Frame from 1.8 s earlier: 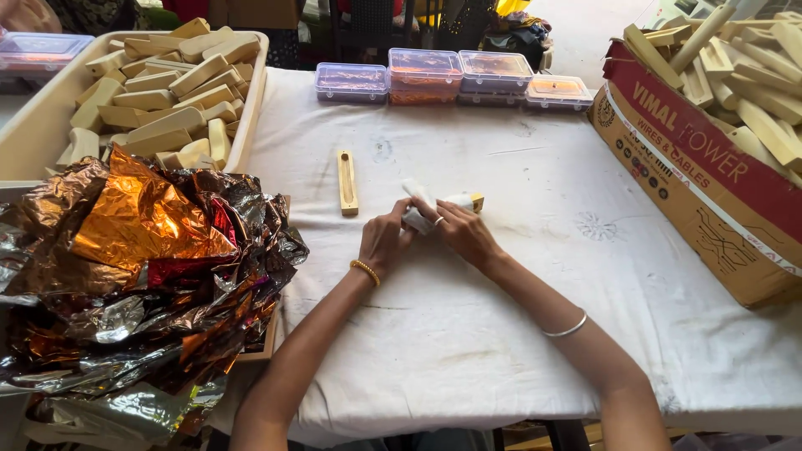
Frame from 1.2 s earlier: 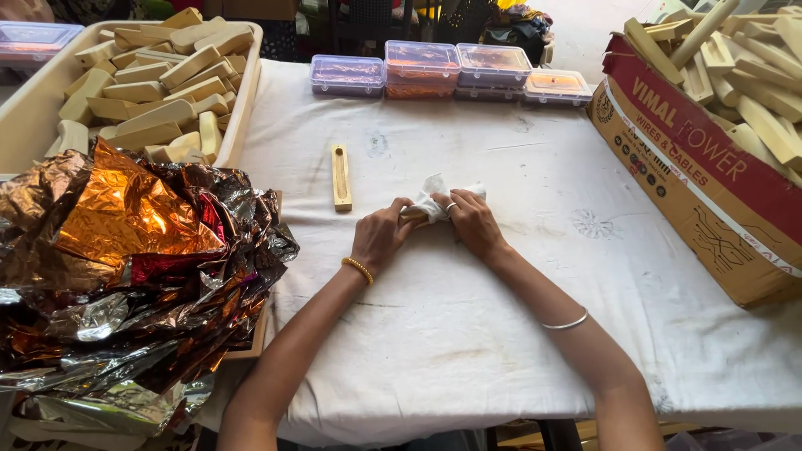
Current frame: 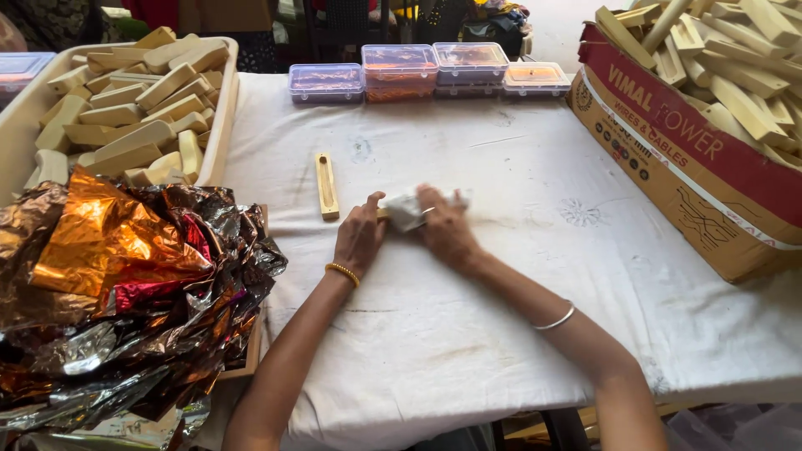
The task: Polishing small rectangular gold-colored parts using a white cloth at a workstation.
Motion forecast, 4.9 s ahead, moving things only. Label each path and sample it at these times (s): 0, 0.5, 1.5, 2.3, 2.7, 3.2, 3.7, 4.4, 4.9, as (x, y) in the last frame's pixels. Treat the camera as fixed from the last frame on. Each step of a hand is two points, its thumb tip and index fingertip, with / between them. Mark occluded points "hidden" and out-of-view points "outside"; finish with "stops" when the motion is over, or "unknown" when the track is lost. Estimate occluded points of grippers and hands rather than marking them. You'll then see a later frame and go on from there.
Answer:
white polishing cloth: (407, 209) (433, 196) (436, 198) (403, 208) (432, 193) (422, 197) (403, 210) (418, 201) (413, 213)
left hand: (383, 222)/(379, 193) (392, 226)/(384, 194) (393, 226)/(387, 206) (384, 223)/(385, 201) (390, 225)/(385, 200) (398, 230)/(389, 199) (395, 232)/(392, 200) (402, 234)/(398, 199) (402, 228)/(407, 217)
right hand: (416, 225)/(419, 191) (441, 200)/(437, 180) (449, 200)/(441, 177) (418, 219)/(403, 203) (436, 206)/(434, 186) (436, 211)/(429, 198) (423, 218)/(409, 202) (430, 213)/(420, 196) (419, 218)/(410, 210)

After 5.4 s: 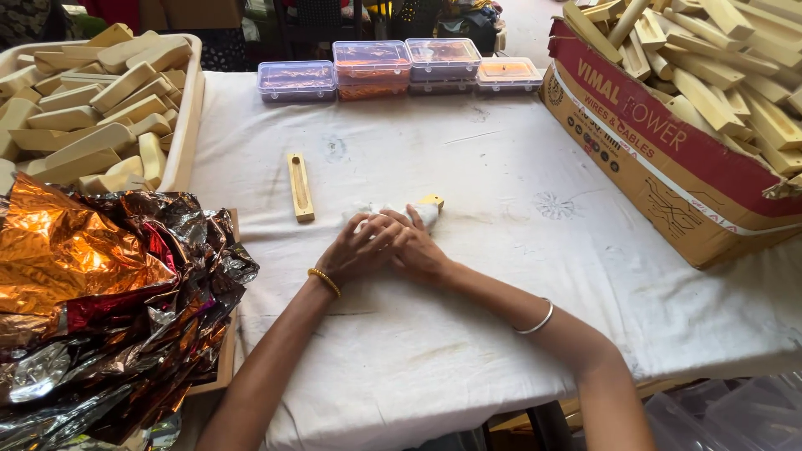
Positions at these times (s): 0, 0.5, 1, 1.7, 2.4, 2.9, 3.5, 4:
white polishing cloth: (393, 213) (406, 201) (387, 207) (400, 201) (428, 206) (408, 228) (401, 215) (413, 210)
left hand: (391, 241)/(401, 232) (376, 236)/(379, 231) (391, 239)/(399, 224) (392, 243)/(406, 228) (389, 231)/(401, 214) (384, 233)/(400, 216) (364, 214)/(367, 197) (391, 238)/(378, 237)
right hand: (382, 245)/(372, 224) (411, 203)/(408, 188) (402, 222)/(390, 201) (409, 220)/(396, 201) (426, 198)/(425, 200) (399, 218)/(396, 214) (391, 229)/(392, 205) (421, 209)/(422, 197)

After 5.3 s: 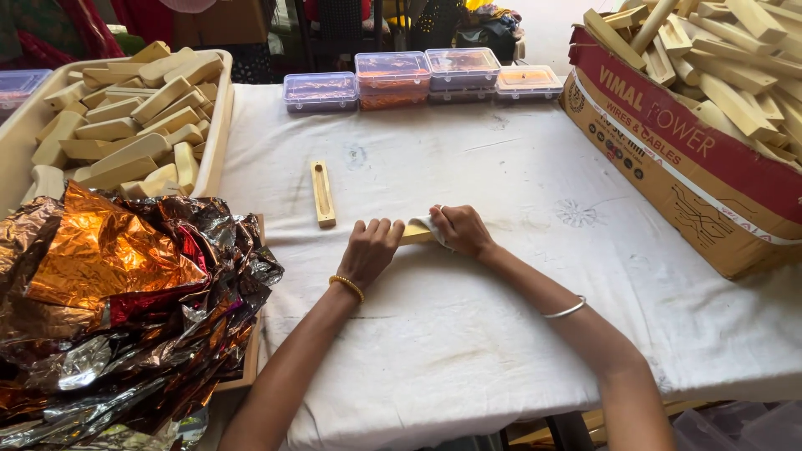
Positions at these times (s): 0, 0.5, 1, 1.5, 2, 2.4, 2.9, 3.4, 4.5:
grooved gold-colored rectangular block: (415, 233) (410, 236) (406, 237) (410, 228) (410, 235) (410, 234) (404, 197) (425, 221) (423, 223)
white polishing cloth: (432, 229) (428, 230) (426, 232) (431, 208) (435, 225) (435, 228) (469, 185) (393, 207) (452, 225)
left hand: (394, 230)/(393, 225) (392, 232)/(387, 230) (393, 235)/(389, 228) (408, 242)/(385, 227) (411, 246)/(389, 234) (417, 248)/(392, 237) (403, 221)/(381, 221) (413, 228)/(410, 244) (397, 216)/(402, 242)
right hand: (431, 211)/(437, 228) (428, 217)/(435, 226) (425, 225)/(430, 226) (438, 200)/(437, 214) (441, 198)/(443, 217) (440, 211)/(443, 219) (471, 184)/(474, 178) (423, 229)/(412, 208) (444, 217)/(430, 204)

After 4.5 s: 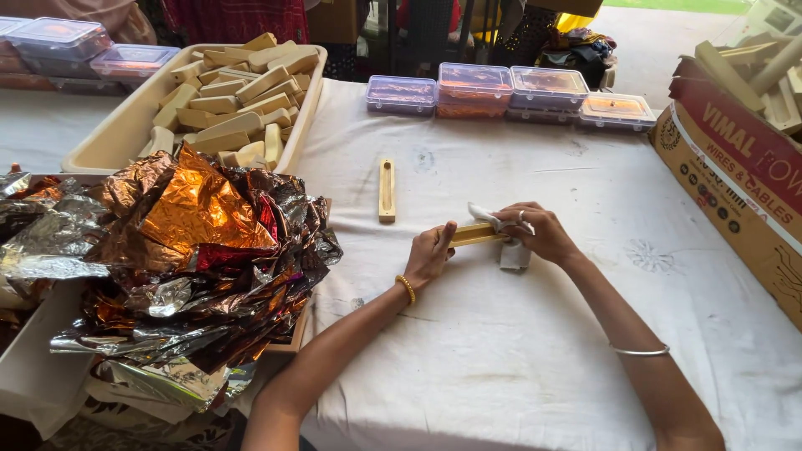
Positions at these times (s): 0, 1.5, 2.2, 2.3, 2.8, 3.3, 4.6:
white polishing cloth: (508, 241) (515, 241) (512, 245) (518, 242) (466, 235) (517, 242) (521, 245)
left hand: (453, 222)/(454, 250) (456, 224)/(456, 240) (459, 228)/(457, 238) (461, 229)/(457, 237) (473, 249)/(456, 231) (474, 247)/(461, 234) (473, 247)/(460, 237)
right hand: (501, 231)/(489, 216) (505, 231)/(497, 219) (501, 232)/(494, 223) (509, 229)/(502, 219) (473, 242)/(463, 223) (520, 235)/(507, 218) (517, 233)/(508, 218)

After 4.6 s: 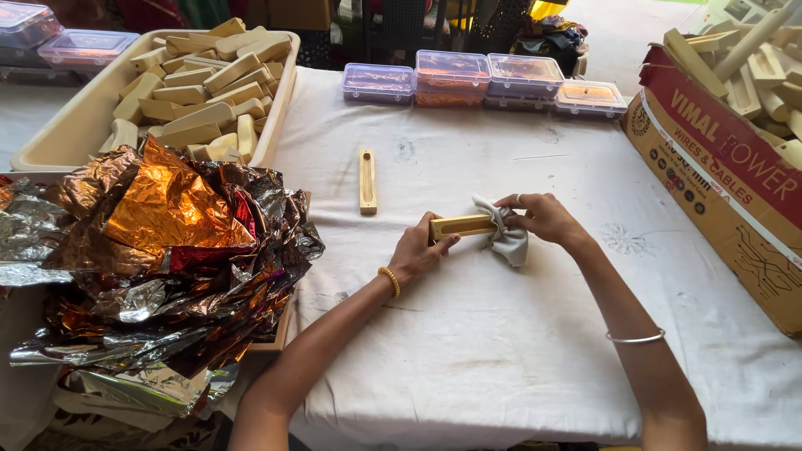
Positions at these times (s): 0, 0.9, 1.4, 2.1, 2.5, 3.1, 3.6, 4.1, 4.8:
grooved gold-colored rectangular block: (469, 225) (466, 224) (447, 227) (454, 229) (463, 224) (471, 224) (451, 230) (479, 218) (481, 218)
white polishing cloth: (505, 234) (504, 234) (470, 239) (483, 238) (496, 234) (505, 231) (470, 240) (449, 231) (451, 231)
right hand: (502, 223)/(492, 208) (498, 219)/(486, 206) (469, 225)/(455, 210) (477, 223)/(463, 210) (493, 222)/(482, 208) (503, 218)/(489, 204) (467, 231)/(456, 213) (455, 232)/(447, 212) (465, 227)/(449, 209)

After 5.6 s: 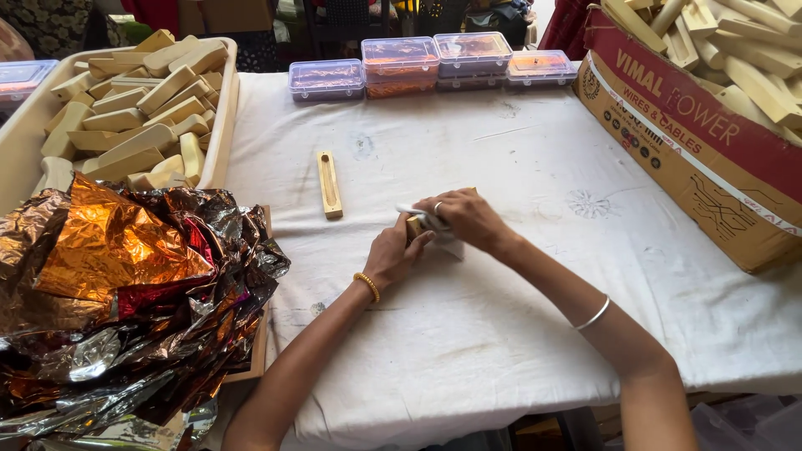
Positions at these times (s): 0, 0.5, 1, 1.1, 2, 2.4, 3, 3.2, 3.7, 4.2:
grooved gold-colored rectangular block: (432, 215) (435, 215) (443, 213) (442, 214) (434, 204) (431, 204) (424, 205) (425, 204) (427, 206) (436, 198)
white polishing cloth: (439, 231) (442, 226) (473, 214) (472, 215) (436, 218) (449, 220) (443, 214) (446, 210) (450, 213) (409, 207)
left hand: (433, 234)/(418, 228) (435, 234)/(418, 230) (436, 235)/(419, 235) (436, 235)/(419, 234) (418, 221)/(410, 213) (415, 217)/(410, 213) (412, 218)/(406, 215) (408, 216)/(406, 213) (409, 213)/(408, 213) (412, 220)/(397, 199)
right hand: (431, 220)/(418, 204) (450, 219)/(428, 199) (471, 196)/(454, 191) (468, 201)/(454, 190) (437, 202)/(428, 188) (445, 202)/(438, 191) (439, 205)/(428, 186) (445, 203)/(434, 184) (444, 204)/(433, 187) (423, 225)/(405, 202)

